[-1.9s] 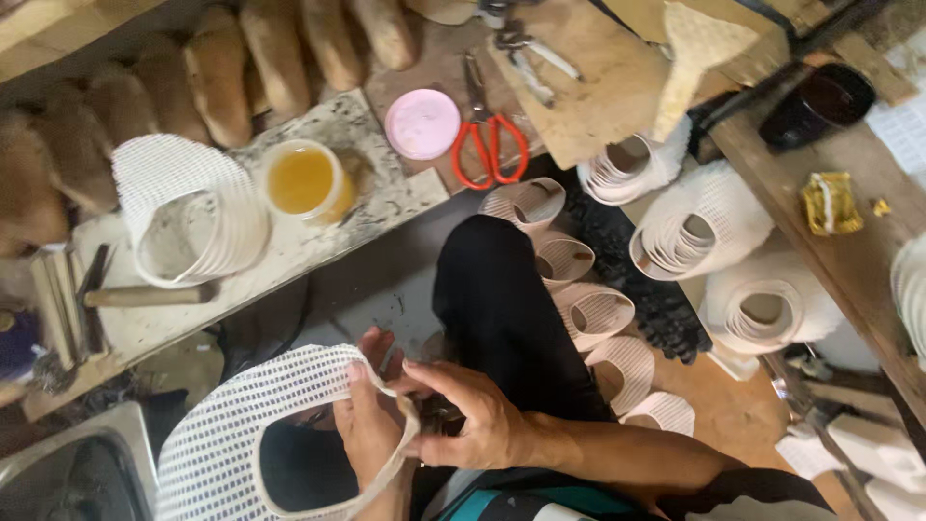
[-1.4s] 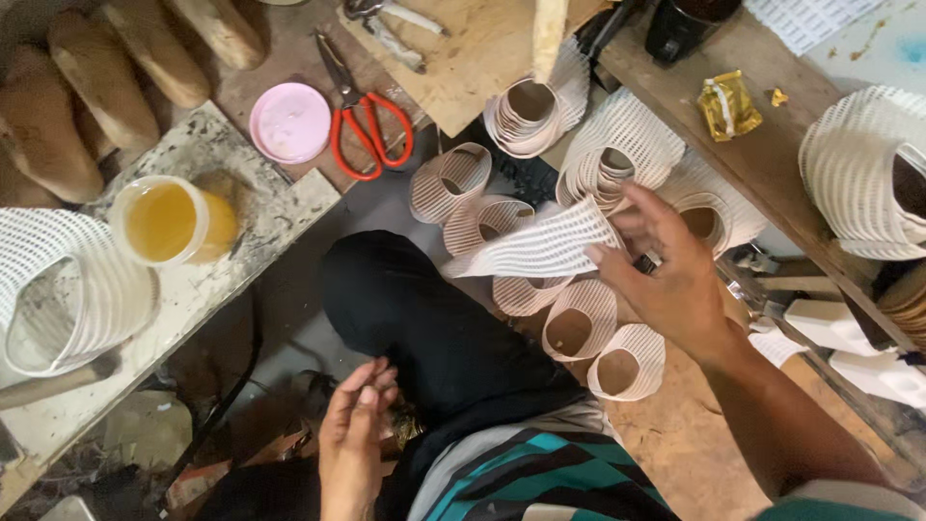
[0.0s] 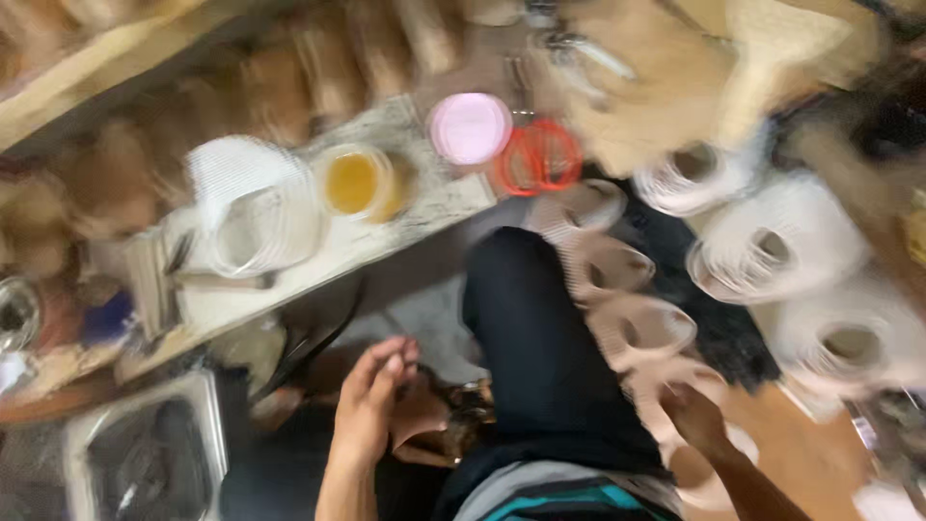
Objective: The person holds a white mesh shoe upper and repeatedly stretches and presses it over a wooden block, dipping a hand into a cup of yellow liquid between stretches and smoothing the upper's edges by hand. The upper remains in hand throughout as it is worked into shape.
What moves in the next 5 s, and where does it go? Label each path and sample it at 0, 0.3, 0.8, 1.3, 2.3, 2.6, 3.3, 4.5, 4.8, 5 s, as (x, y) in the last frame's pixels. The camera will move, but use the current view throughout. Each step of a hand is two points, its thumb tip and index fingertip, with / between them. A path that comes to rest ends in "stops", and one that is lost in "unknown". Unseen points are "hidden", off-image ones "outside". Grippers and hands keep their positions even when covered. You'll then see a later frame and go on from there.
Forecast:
white mesh shoe upper with brown heel strip: (253, 205) (253, 205) (292, 233) (347, 390) (363, 433) (374, 411) (347, 443) (415, 419) (410, 413) (390, 434)
left hand: (395, 359)/(403, 341) (318, 311)/(292, 279) (255, 301)/(275, 306) (389, 370)/(395, 350) (374, 367)/(377, 342) (375, 372)/(367, 343) (312, 393)/(338, 365) (379, 369)/(390, 347) (368, 373)/(381, 349) (350, 378)/(359, 354)
right hand: (632, 372)/(636, 355) (632, 328)/(636, 307) (617, 219)/(625, 193) (408, 225)/(404, 191) (436, 351)/(379, 362) (442, 348)/(379, 356) (404, 239)/(373, 221) (423, 343)/(380, 360) (411, 341)/(384, 362) (403, 272)/(376, 276)

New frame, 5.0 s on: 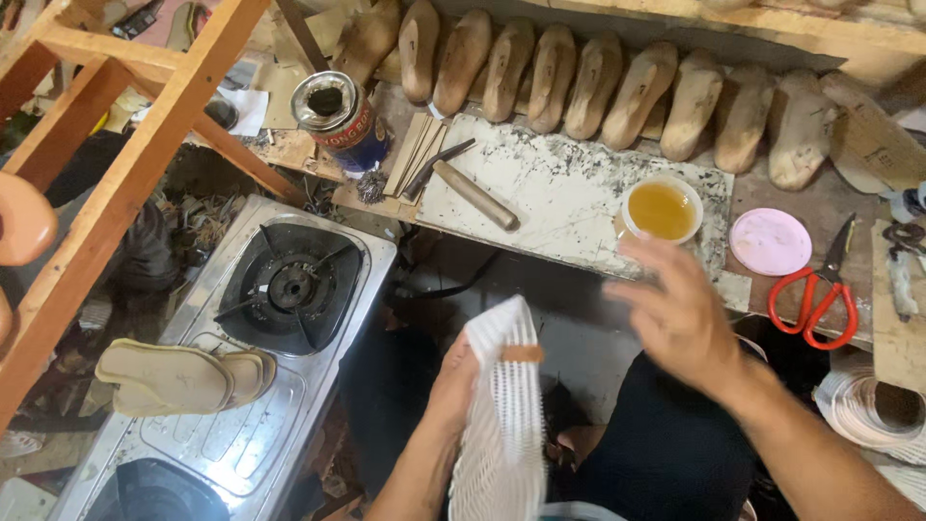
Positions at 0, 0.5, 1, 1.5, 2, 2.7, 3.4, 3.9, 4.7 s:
white mesh shoe upper with brown heel strip: (502, 410) (506, 418) (517, 403) (529, 405) (516, 394) (449, 405) (529, 391) (495, 398) (480, 404)
left hand: (501, 341)/(516, 326) (502, 353)/(510, 339) (524, 335)/(541, 330) (527, 338)/(543, 320) (499, 320)/(507, 291) (484, 326)/(501, 328) (530, 341)/(547, 325) (504, 322)/(524, 316) (503, 342)/(520, 339)
right hand: (629, 302)/(609, 288) (648, 249)/(661, 236) (577, 380)/(548, 353) (587, 368)/(555, 357) (569, 388)/(558, 338) (644, 249)/(662, 217) (582, 356)/(557, 333) (588, 372)/(561, 350) (646, 251)/(658, 235)

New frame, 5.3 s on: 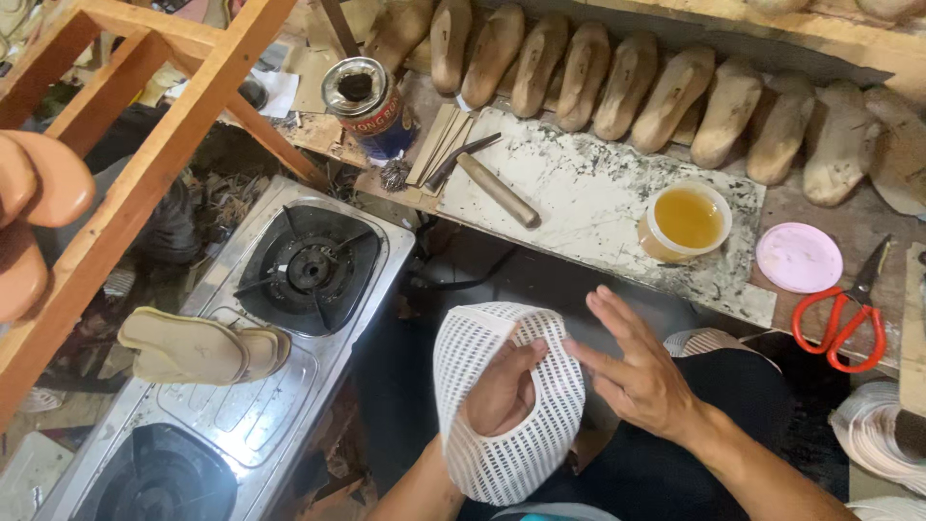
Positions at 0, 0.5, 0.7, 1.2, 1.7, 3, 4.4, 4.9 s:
white mesh shoe upper with brown heel strip: (508, 401) (486, 387) (501, 385) (479, 394) (490, 399) (481, 396) stops
left hand: (536, 343)/(556, 336) (512, 322)/(531, 320) (534, 341)/(552, 340) (514, 352)/(534, 362) (534, 357)/(554, 368) (516, 362)/(532, 382) (516, 354)/(541, 366) (528, 372)/(549, 375)
right hand: (598, 371)/(567, 345) (588, 385)/(575, 345) (576, 373)/(575, 310) (668, 257)/(689, 224) (588, 384)/(561, 357) (655, 261)/(672, 224) (598, 396)/(575, 376) (652, 265)/(671, 230)

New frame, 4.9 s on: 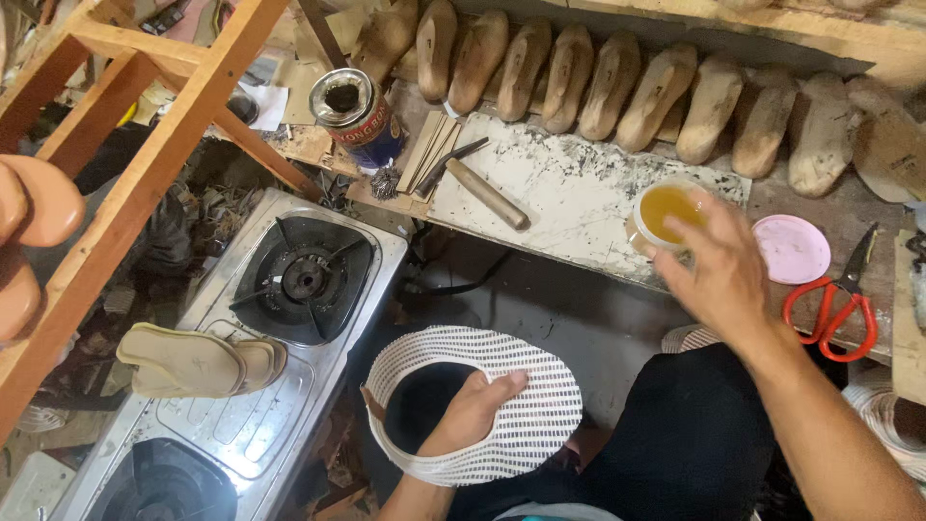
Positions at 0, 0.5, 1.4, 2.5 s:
white mesh shoe upper with brown heel strip: (475, 404) (477, 404) (479, 424) (450, 423)
left hand: (524, 373)/(545, 376) (525, 378)/(548, 373) (533, 398)/(556, 391) (482, 362)/(497, 342)
right hand: (643, 262)/(660, 227) (631, 331)/(629, 316) (592, 378)/(562, 357) (661, 250)/(675, 241)

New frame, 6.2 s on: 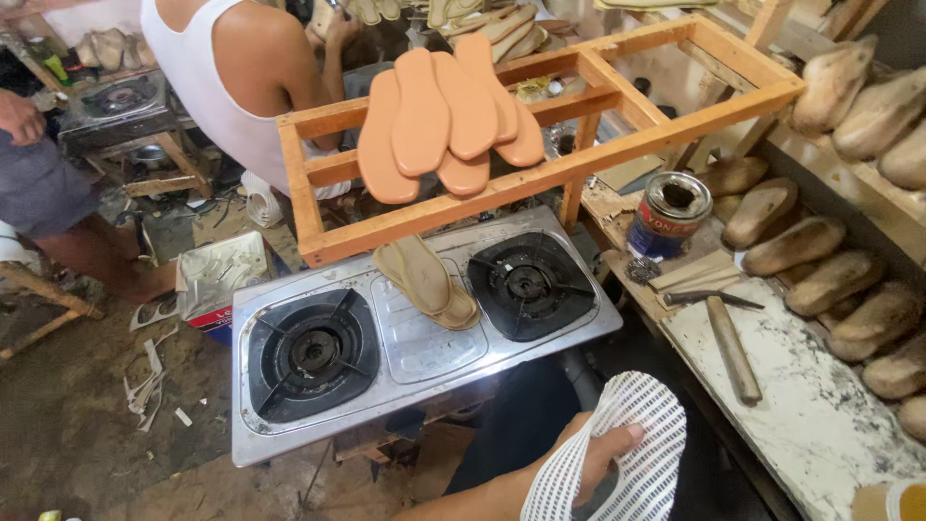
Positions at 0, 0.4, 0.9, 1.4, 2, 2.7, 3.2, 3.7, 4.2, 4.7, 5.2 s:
white mesh shoe upper with brown heel strip: (615, 452) (612, 495) (609, 510) (634, 520) (642, 486) (636, 492) (636, 490) (640, 484) (627, 474) (622, 475) (585, 480)
left hand: (637, 426)/(653, 431) (648, 466)/(674, 460) (648, 491)/(680, 481) outside/(694, 514) (674, 496)/(675, 486) (672, 501)/(665, 505) (672, 506)/(679, 490) (679, 519)/(683, 517) (667, 496)/(676, 497) (662, 493)/(667, 499) (624, 472)/(636, 480)

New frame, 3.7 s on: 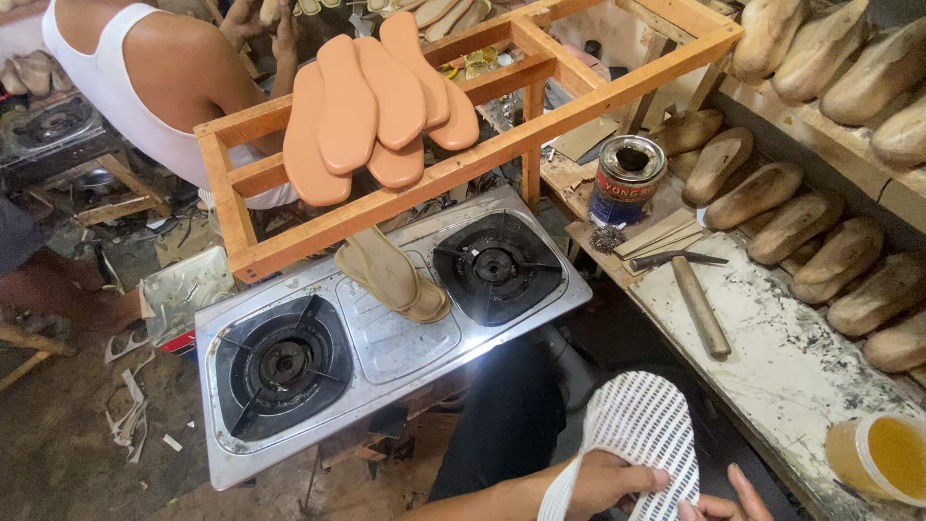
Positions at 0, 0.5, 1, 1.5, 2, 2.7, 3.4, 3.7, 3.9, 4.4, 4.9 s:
white mesh shoe upper with brown heel strip: (628, 447) (614, 439) (610, 441) (574, 451) (561, 445) (582, 480) (587, 506) (592, 504) (590, 495) (591, 494) (621, 466)
left hand: (666, 476)/(671, 472) (654, 456)/(662, 455) (648, 453)/(654, 457) (611, 439)/(623, 444) (601, 433)/(605, 462) (627, 475)/(631, 493) outside (638, 484)/(657, 489) (637, 475)/(659, 473) (637, 464)/(654, 460) (655, 455)/(661, 449)
right hand: (673, 466)/(734, 417) (706, 458)/(753, 416) (742, 456)/(787, 428) (865, 494)/(912, 482) (828, 477)/(880, 461) (749, 515)/(764, 486) (670, 516)/(678, 475) (681, 516)/(681, 480) outside/(673, 483) outside/(673, 484) (668, 497)/(711, 435)

